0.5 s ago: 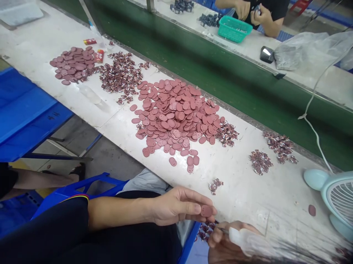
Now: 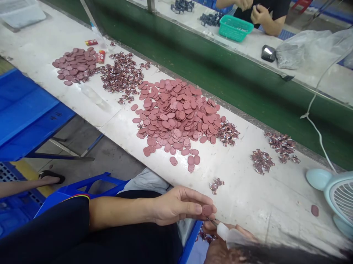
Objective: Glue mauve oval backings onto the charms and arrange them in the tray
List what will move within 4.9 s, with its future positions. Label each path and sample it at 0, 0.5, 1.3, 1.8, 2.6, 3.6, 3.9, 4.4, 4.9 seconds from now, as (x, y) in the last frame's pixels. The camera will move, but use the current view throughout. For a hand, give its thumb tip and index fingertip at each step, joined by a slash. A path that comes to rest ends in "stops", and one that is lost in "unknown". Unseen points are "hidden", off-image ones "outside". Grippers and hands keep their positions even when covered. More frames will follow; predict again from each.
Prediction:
clear glue bottle with needle tip: (248, 239) (251, 239) (258, 210) stops
mauve oval backing: (207, 210) (206, 210) (196, 191) (195, 193) (198, 198) (201, 209) (203, 208) hidden hidden
small metallic mauve charm: hidden hidden (212, 187) (210, 195) (219, 213) (208, 209) (208, 206) hidden hidden
left hand: (204, 212)/(212, 205) (203, 210)/(211, 204) (195, 189)/(199, 187) (195, 192)/(199, 189) (199, 200)/(203, 194) (202, 213)/(197, 211) (205, 209)/(199, 212) (195, 189)/(194, 185) (184, 179)/(184, 182)

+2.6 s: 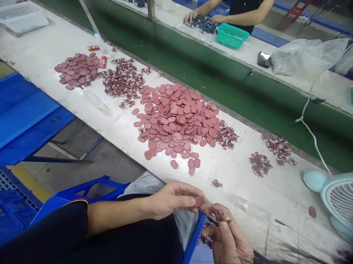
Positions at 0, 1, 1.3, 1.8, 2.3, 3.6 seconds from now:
mauve oval backing: (199, 201) (203, 212) (204, 211) hidden hidden (185, 246)
small metallic mauve charm: (220, 216) (209, 212) (209, 209) hidden hidden (186, 247)
left hand: (200, 203)/(203, 197) (204, 216)/(198, 214) (206, 212)/(200, 216) (195, 192)/(195, 188) (184, 182)/(185, 185) (188, 178)/(185, 176)
right hand: (219, 215)/(214, 208) (204, 210)/(205, 216) (205, 209)/(205, 215) unknown

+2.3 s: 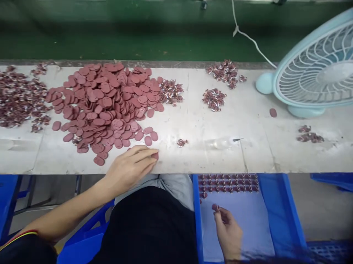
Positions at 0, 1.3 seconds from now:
mauve oval backing: (155, 155) (147, 156)
left hand: (152, 161)/(156, 163) (148, 156)/(145, 156)

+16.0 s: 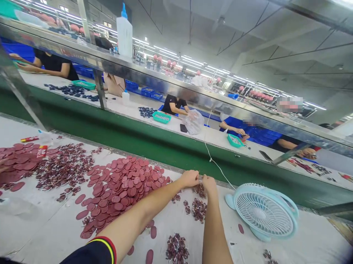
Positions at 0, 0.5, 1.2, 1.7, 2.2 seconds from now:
clear glue bottle with needle tip: hidden hidden (221, 243) outside outside
left hand: (205, 181)/(203, 176) (187, 189)/(185, 186) outside outside outside

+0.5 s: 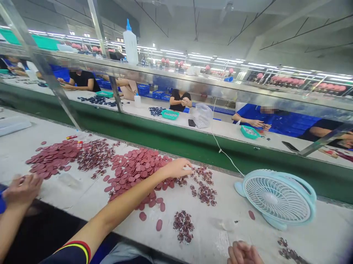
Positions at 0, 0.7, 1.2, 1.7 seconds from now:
clear glue bottle with needle tip: hidden (230, 225) (230, 242) (215, 245)
mauve oval backing: hidden hidden (153, 235) (168, 236)
left hand: (192, 173)/(191, 171) (156, 234)/(159, 237) (157, 239)/(159, 231) (166, 233)/(171, 234)

